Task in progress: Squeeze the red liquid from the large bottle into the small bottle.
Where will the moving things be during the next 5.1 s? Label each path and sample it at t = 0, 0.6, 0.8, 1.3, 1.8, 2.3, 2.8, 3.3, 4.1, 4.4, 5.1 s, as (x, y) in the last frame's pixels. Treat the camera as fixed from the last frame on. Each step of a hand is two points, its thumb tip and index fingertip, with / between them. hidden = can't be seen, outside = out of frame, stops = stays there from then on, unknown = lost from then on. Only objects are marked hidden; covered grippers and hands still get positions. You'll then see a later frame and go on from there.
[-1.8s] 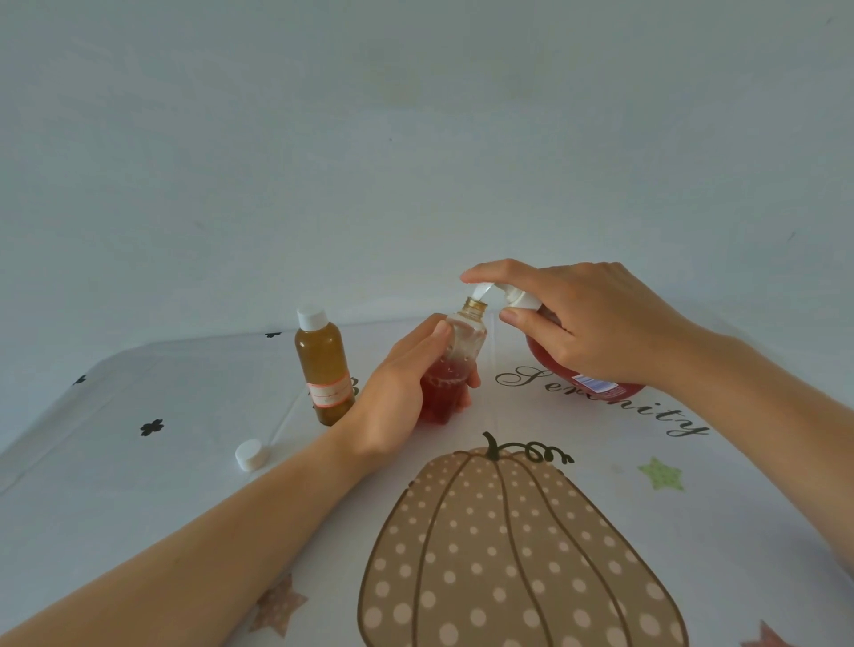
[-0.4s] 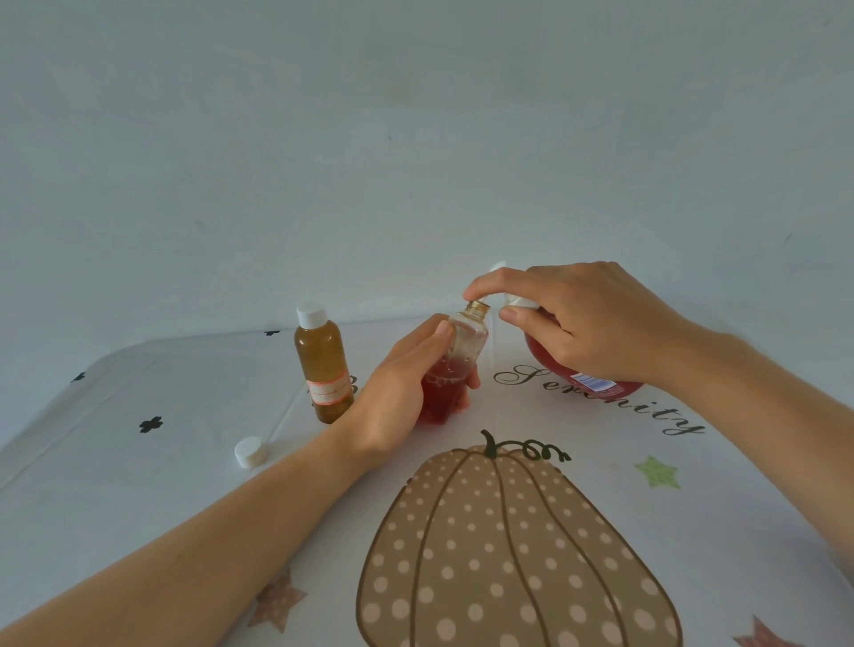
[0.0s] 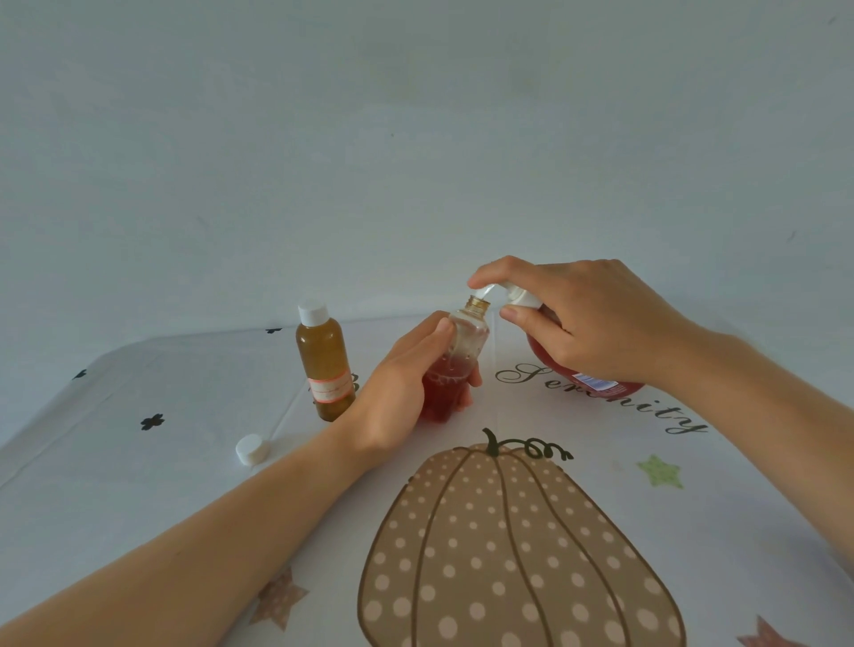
small clear bottle with gold neck: (452, 364) (453, 364) (458, 366) (458, 363) (470, 369) (471, 373) stops
large red pump bottle: (578, 352) (579, 352) (579, 353) (582, 349) (598, 354) (599, 350) (600, 349) (602, 350) (600, 349) (600, 348) (609, 345)
left hand: (446, 318)/(475, 346) (445, 318)/(476, 344) (452, 321)/(475, 352) (449, 317)/(476, 345) (468, 326)/(492, 351) (471, 329)/(492, 357) (473, 331)/(496, 361) (500, 351)/(499, 364) (474, 333)/(500, 362) (474, 334)/(499, 357) (476, 340)/(495, 353)
right hand: (508, 303)/(478, 282) (507, 306)/(481, 270) (507, 307)/(490, 283) (521, 252)/(515, 310) (504, 251)/(548, 334) (508, 268)/(548, 317) (516, 274)/(558, 312) (521, 276)/(561, 309) (523, 278)/(564, 311) (512, 264)/(561, 316) (512, 278)/(553, 315)

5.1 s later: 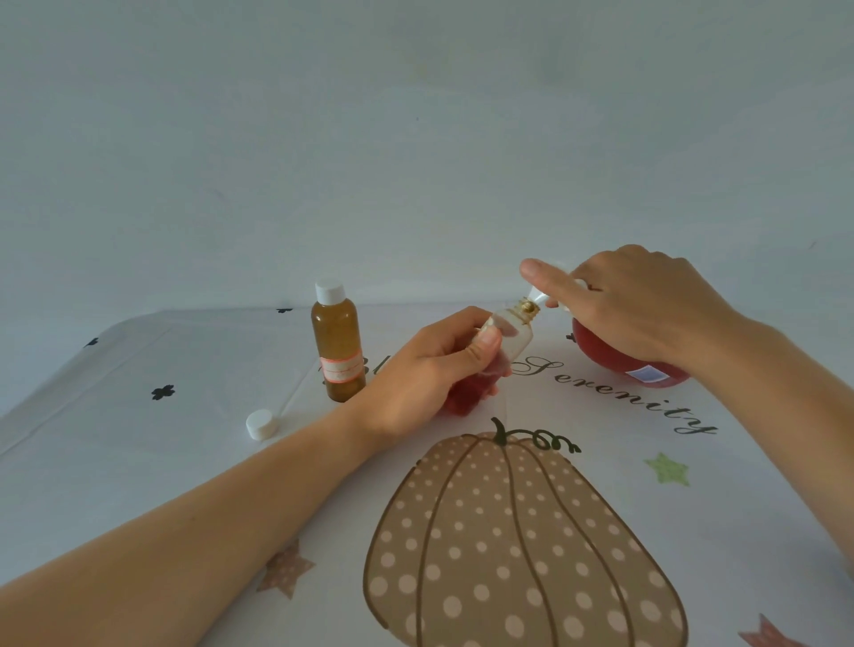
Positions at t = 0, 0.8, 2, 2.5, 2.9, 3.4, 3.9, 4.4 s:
left hand: (491, 328)/(508, 343) (501, 328)/(516, 341) (500, 324)/(521, 339) (500, 324)/(518, 340) (504, 326)/(520, 330) (494, 325)/(518, 340) (482, 321)/(514, 351) (501, 331)/(506, 358)
right hand: (532, 267)/(566, 310) (547, 267)/(579, 316) (553, 273)/(577, 317) (557, 248)/(574, 326) (542, 258)/(574, 330) (537, 256)/(566, 334) (530, 261)/(569, 336) (526, 264)/(569, 336)

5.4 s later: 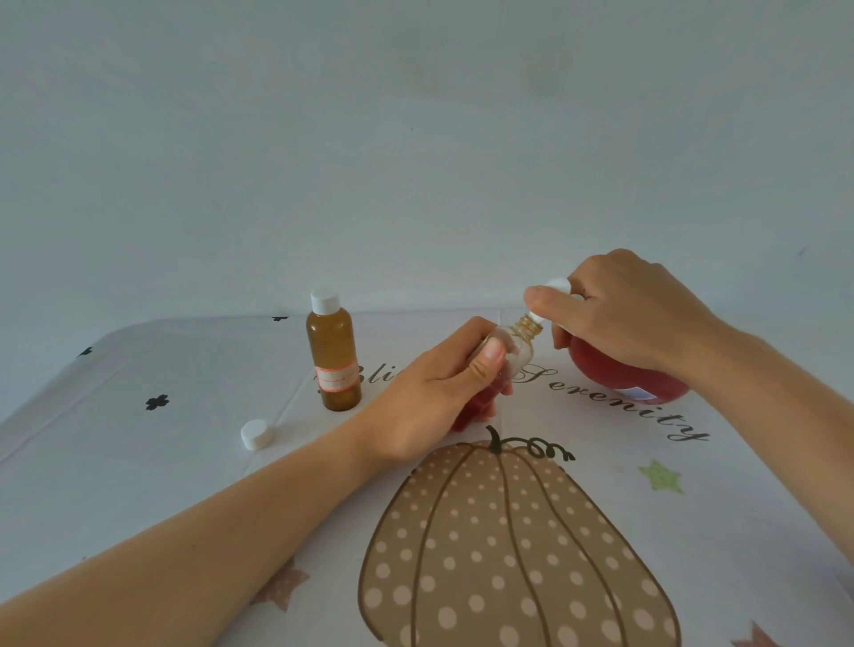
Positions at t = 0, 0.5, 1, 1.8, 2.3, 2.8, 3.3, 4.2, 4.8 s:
small clear bottle with gold neck: (491, 375) (489, 374) (488, 374) (489, 373) (487, 370) (475, 361) stops
left hand: (499, 336)/(514, 363) (496, 334)/(510, 361) (497, 335)/(511, 360) (495, 337)/(509, 362) (492, 332)/(509, 360) (473, 315)/(498, 342) (480, 319)/(498, 349) (474, 315)/(496, 346) (474, 316)/(496, 346)
right hand: (533, 291)/(567, 343) (520, 290)/(568, 340) (512, 292)/(575, 329) (519, 284)/(571, 342) (541, 270)/(562, 326) (530, 316)/(494, 272) (526, 307)/(504, 283) (524, 308)/(492, 275) (525, 307)/(494, 274)

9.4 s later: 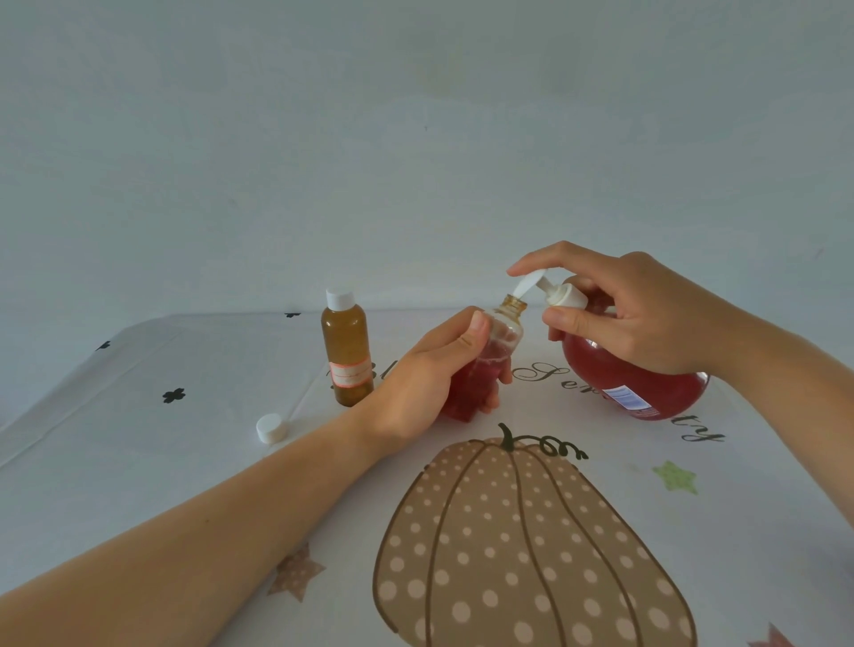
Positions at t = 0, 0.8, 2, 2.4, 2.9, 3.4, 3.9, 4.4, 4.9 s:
right hand: (544, 311)/(509, 272) (543, 313)/(509, 273) (541, 312)/(519, 286) (541, 313)/(510, 273) (541, 311)/(509, 273) (540, 312)/(520, 286) (540, 312)/(509, 273) (539, 311)/(508, 272) (540, 313)/(514, 282)

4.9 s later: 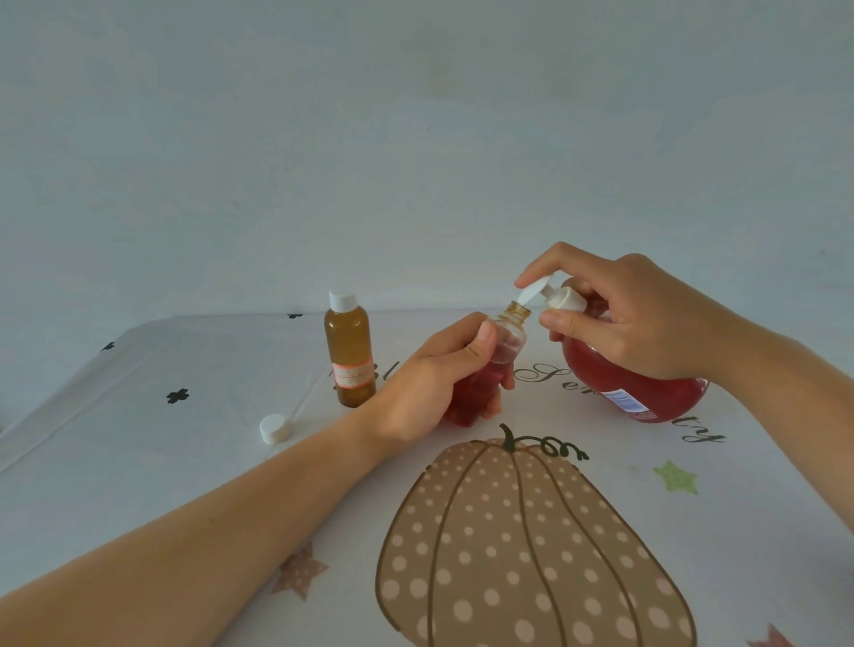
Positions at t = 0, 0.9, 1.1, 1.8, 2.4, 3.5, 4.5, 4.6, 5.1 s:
left hand: (488, 321)/(509, 355) (488, 320)/(511, 356) (483, 316)/(509, 350) (506, 383)/(510, 358) (463, 297)/(518, 344) (489, 318)/(517, 353) (513, 369)/(494, 341) (514, 363)/(499, 340) (518, 360)/(518, 341)
right hand: (541, 315)/(515, 284) (538, 314)/(516, 290) (539, 315)/(508, 278) (538, 313)/(520, 288) (536, 312)/(507, 275) (540, 315)/(516, 291) (546, 314)/(512, 272) (550, 318)/(513, 266) (546, 308)/(528, 288)

